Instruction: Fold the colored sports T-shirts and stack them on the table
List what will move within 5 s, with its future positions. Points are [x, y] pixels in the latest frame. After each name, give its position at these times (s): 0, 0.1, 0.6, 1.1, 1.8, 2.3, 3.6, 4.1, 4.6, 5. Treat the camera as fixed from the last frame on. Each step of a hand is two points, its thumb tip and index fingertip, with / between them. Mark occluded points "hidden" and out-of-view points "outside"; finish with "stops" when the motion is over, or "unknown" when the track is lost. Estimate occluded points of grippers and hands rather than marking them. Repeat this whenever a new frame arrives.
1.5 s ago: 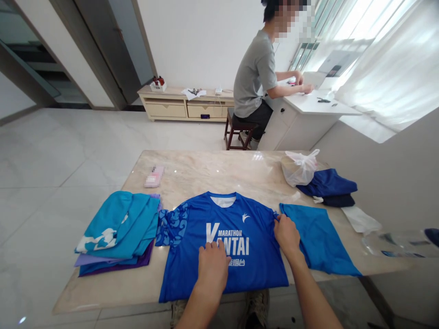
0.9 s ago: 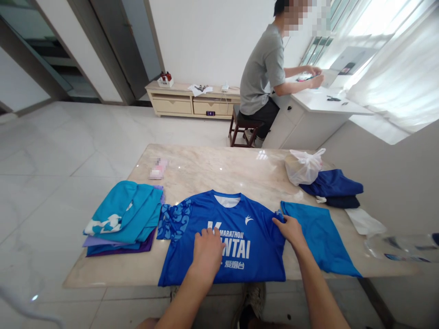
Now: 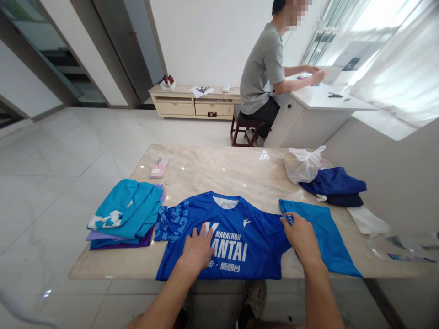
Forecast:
royal blue marathon T-shirt: [222, 239] [222, 240] [222, 240] [227, 242] [225, 241] [224, 240] [225, 235] [221, 233] [215, 233] [214, 235]
left hand: [211, 250]/[212, 229] [211, 250]/[212, 230] [211, 248]/[211, 230] [225, 244]/[225, 221] [219, 241]/[220, 214] [205, 253]/[206, 225] [216, 242]/[213, 213] [214, 248]/[214, 214] [209, 255]/[212, 218] [179, 221]/[175, 209]
right hand: [282, 216]/[284, 216] [284, 217]/[285, 222] [284, 210]/[287, 218] [278, 219]/[283, 226] [284, 214]/[283, 216] [278, 212]/[282, 213] [286, 206]/[284, 206] [283, 208]/[287, 216] [256, 210]/[253, 210] [242, 222]/[245, 222]

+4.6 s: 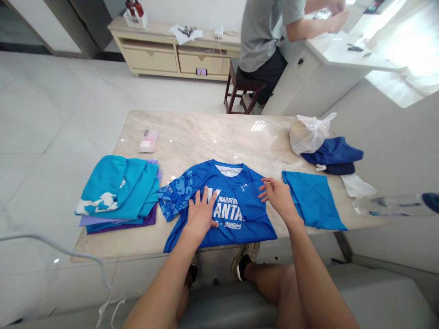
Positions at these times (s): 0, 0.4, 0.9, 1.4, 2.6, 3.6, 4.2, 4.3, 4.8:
royal blue marathon T-shirt: [221, 206] [220, 208] [223, 209] [229, 207] [228, 209] [222, 185] stops
left hand: [216, 225]/[216, 192] [183, 197]/[175, 185] [190, 199]/[177, 190] [202, 199]/[202, 191] [198, 184]/[196, 184] [181, 272]/[184, 264] outside/[185, 312] outside/[182, 317] outside
right hand: [263, 183]/[258, 182] [246, 194]/[248, 194] [247, 194]/[248, 195] [257, 186]/[253, 186] [257, 175]/[259, 177] [290, 239]/[281, 234] [293, 294]/[283, 282] [295, 300]/[284, 287] outside/[249, 326]

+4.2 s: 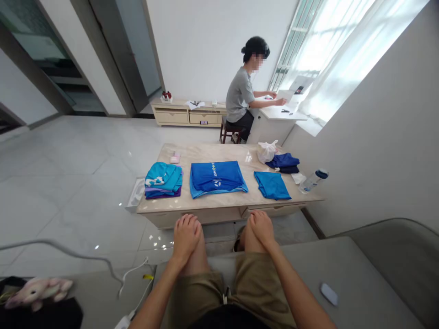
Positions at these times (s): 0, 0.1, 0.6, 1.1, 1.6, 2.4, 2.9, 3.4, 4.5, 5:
left hand: [197, 224]/[200, 219] [196, 226]/[199, 219] [198, 230]/[202, 223] [189, 231]/[194, 225] [194, 221]/[198, 221] [218, 225]/[219, 218] [191, 226]/[191, 219] [185, 228]/[186, 221] [238, 182]/[237, 178] [235, 184]/[236, 183]
right hand: [253, 215]/[250, 215] [253, 217]/[250, 217] [232, 221]/[229, 218] [214, 210]/[211, 212] [227, 217]/[223, 218] [237, 218]/[231, 214] [239, 215]/[233, 212] [237, 190]/[235, 193] [240, 181]/[241, 181] [239, 177]/[238, 183]

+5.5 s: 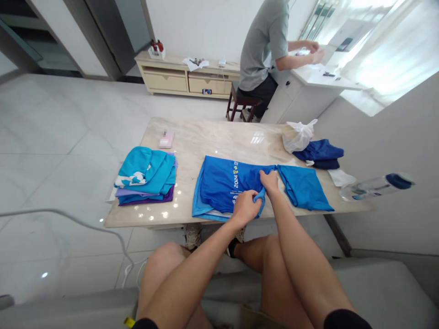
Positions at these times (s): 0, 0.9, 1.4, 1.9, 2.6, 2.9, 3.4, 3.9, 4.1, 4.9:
royal blue marathon T-shirt: [229, 186] [218, 191] [218, 191] [222, 194] [220, 171] [223, 188] [223, 195] [251, 162] [301, 150] [308, 189]
left hand: [259, 200]/[263, 200] [201, 186]/[197, 184] [205, 181]/[203, 184] [214, 184]/[208, 190] [198, 165]/[196, 168] [195, 175]/[192, 173] [197, 176]/[197, 176] [209, 176]/[208, 176] [211, 178]/[210, 178] [194, 291]/[195, 263]
right hand: [260, 170]/[261, 171] [235, 183]/[238, 188] [233, 185]/[237, 188] [238, 186]/[242, 190] [246, 156]/[248, 163] [240, 161]/[242, 165] [228, 184]/[235, 189] [268, 144]/[269, 149] [326, 152]/[325, 153] [268, 267]/[271, 244]

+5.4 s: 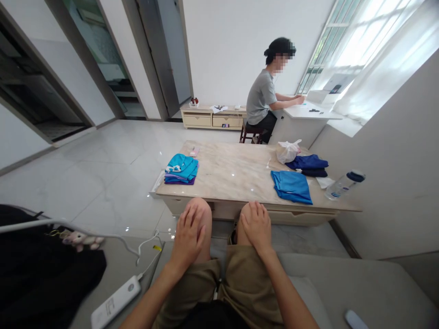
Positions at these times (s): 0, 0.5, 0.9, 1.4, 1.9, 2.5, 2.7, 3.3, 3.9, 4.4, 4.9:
turquoise T-shirt with white print: [182, 166] [182, 166] [182, 166] [182, 166] [182, 166] [182, 166] [182, 166] [182, 166] [182, 166] [182, 166] [224, 155]
left hand: [202, 224]/[204, 208] [194, 223]/[195, 207] [193, 226]/[195, 210] [212, 227]/[215, 211] [207, 219]/[211, 206] [215, 218]/[220, 206] [206, 219]/[211, 206] [197, 221]/[201, 207] [187, 182]/[189, 180] [180, 168]/[176, 167] [212, 135]/[211, 140]
right hand: [245, 214]/[249, 203] [234, 210]/[237, 200] [223, 204]/[226, 193] [241, 209]/[243, 200] [255, 210]/[255, 200] [244, 205]/[241, 197] [241, 206]/[239, 197] [214, 173]/[216, 171] [218, 187]/[219, 185] [223, 178]/[222, 178] [230, 163]/[236, 157]

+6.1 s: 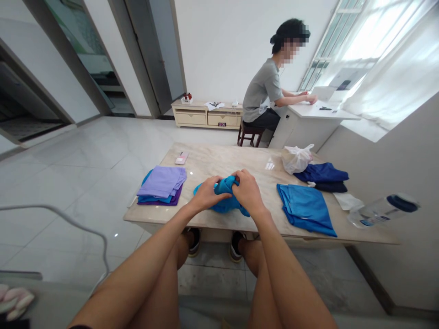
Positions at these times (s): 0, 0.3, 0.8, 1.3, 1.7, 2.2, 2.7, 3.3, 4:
left hand: [229, 194]/[225, 183] [222, 181]/[219, 180] [222, 181]/[219, 176] [208, 184]/[210, 182] [199, 180]/[205, 175] [201, 181]/[207, 176] [202, 181]/[208, 178] [204, 181]/[211, 178] [206, 201]/[205, 200]
right hand: [236, 184]/[229, 179] [234, 180]/[233, 178] [231, 181]/[228, 183] [231, 179]/[229, 179] [234, 181]/[231, 178] [224, 181]/[226, 192] [235, 204]/[222, 194] [231, 204]/[228, 204] [268, 167]/[266, 155]

